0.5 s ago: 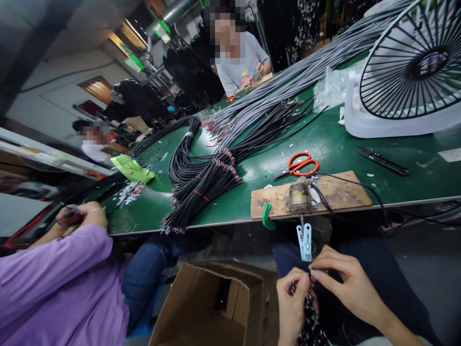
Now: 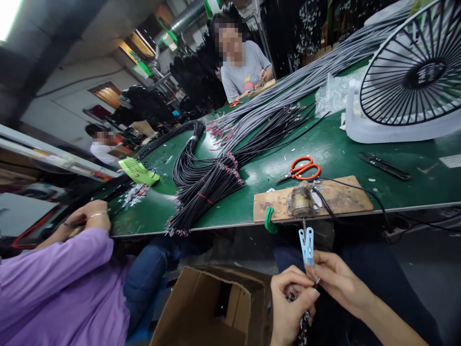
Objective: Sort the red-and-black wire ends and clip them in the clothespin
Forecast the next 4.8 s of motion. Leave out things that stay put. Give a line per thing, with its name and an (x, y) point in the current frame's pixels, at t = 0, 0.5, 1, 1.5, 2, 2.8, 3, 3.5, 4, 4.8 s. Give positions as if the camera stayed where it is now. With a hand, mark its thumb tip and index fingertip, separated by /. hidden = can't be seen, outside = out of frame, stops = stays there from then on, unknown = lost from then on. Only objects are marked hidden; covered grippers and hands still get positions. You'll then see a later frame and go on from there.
bundle of black cables with red and white wire ends: (305, 320) (295, 303) (298, 312) (310, 322) (316, 329) (307, 342) (310, 341) (307, 331) (311, 327) (307, 318)
left hand: (316, 293)/(314, 289) (309, 272)/(307, 273) (314, 276)/(313, 277) (293, 268)/(304, 276) (305, 296)/(303, 275) (313, 301)/(310, 298) (320, 304)/(312, 303) (308, 296)/(309, 303) (318, 290)/(314, 296) (308, 281)/(313, 292)
right hand: (314, 262)/(313, 275) (305, 228)/(299, 244) (321, 232)/(306, 250) (333, 338)/(309, 292) outside/(303, 288) (317, 291)/(310, 292) (309, 285)/(313, 301) (320, 285)/(314, 291) (317, 275)/(317, 290) (319, 274)/(313, 275)

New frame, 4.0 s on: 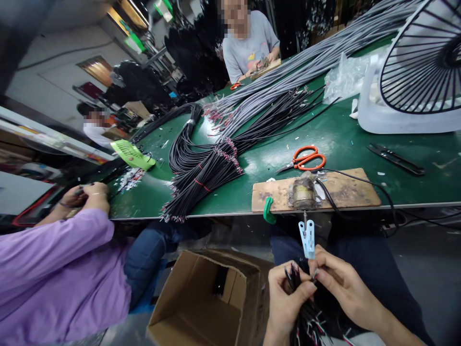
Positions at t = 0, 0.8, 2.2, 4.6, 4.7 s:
bundle of black cables with red and white wire ends: (307, 317) (302, 309) (302, 297) (308, 319) (305, 319)
left hand: (316, 283)/(311, 287) (306, 273)/(309, 283) (317, 272)/(312, 273) unknown
right hand: (316, 268)/(314, 282) (318, 267)/(311, 267) (306, 225)/(306, 242) (303, 272)/(307, 285) (305, 269)/(311, 285)

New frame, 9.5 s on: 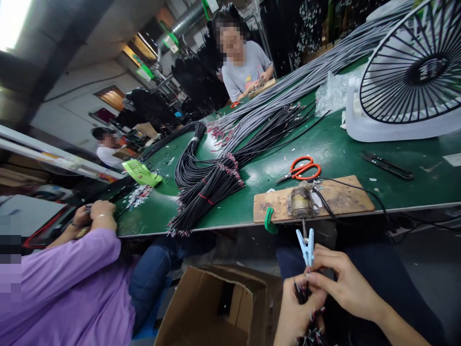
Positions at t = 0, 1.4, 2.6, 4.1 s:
bundle of black cables with red and white wire ends: (311, 327) (295, 312) (297, 324) (302, 328)
left hand: (321, 290)/(312, 286) (300, 284)/(299, 281) (305, 286)/(308, 294) (308, 291)/(310, 296)
right hand: (305, 273)/(310, 284) (307, 233)/(294, 247) (311, 268)/(306, 274) (313, 275)/(310, 286)

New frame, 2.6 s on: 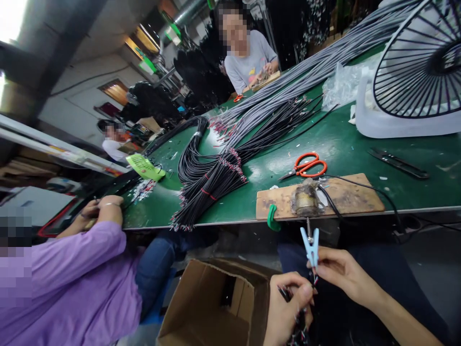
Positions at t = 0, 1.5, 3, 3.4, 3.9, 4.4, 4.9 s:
bundle of black cables with red and white wire ends: (300, 323) (304, 327) (306, 322) (302, 304) (301, 308) (308, 332) (306, 333)
left hand: (308, 285)/(311, 292) (311, 290)/(313, 295) (318, 292)/(316, 288) (313, 276)/(310, 274) (315, 282)/(314, 284) unknown
right hand: (315, 268)/(309, 272) (317, 274)/(314, 285) (316, 251)/(319, 264) (309, 227)/(300, 244) (322, 236)/(312, 248) (306, 282)/(310, 295) (314, 283)/(310, 289)

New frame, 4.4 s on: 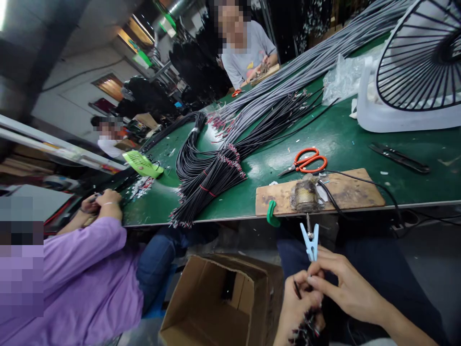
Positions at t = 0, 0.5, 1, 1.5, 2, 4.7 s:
right hand: (305, 277)/(309, 289) (313, 277)/(309, 283) (316, 274)/(316, 286) (319, 261)/(314, 261) (320, 273)/(320, 285) (306, 263)/(315, 279)

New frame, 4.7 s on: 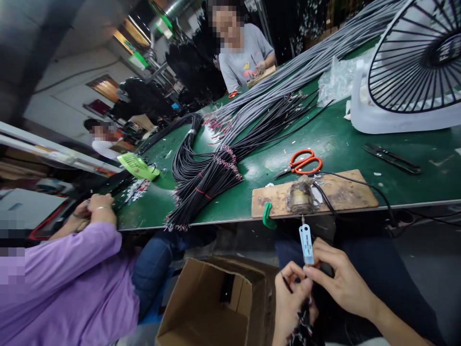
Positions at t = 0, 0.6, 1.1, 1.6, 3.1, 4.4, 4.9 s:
bundle of black cables with red and white wire ends: (303, 321) (299, 319) (303, 321) (301, 311) (307, 324) (293, 317) (292, 308)
right hand: (301, 265)/(311, 281) (310, 264)/(307, 273) (310, 271)/(311, 282) (303, 228)/(298, 246) (307, 279)/(310, 283) (308, 229)/(297, 246) (317, 224)/(302, 244)

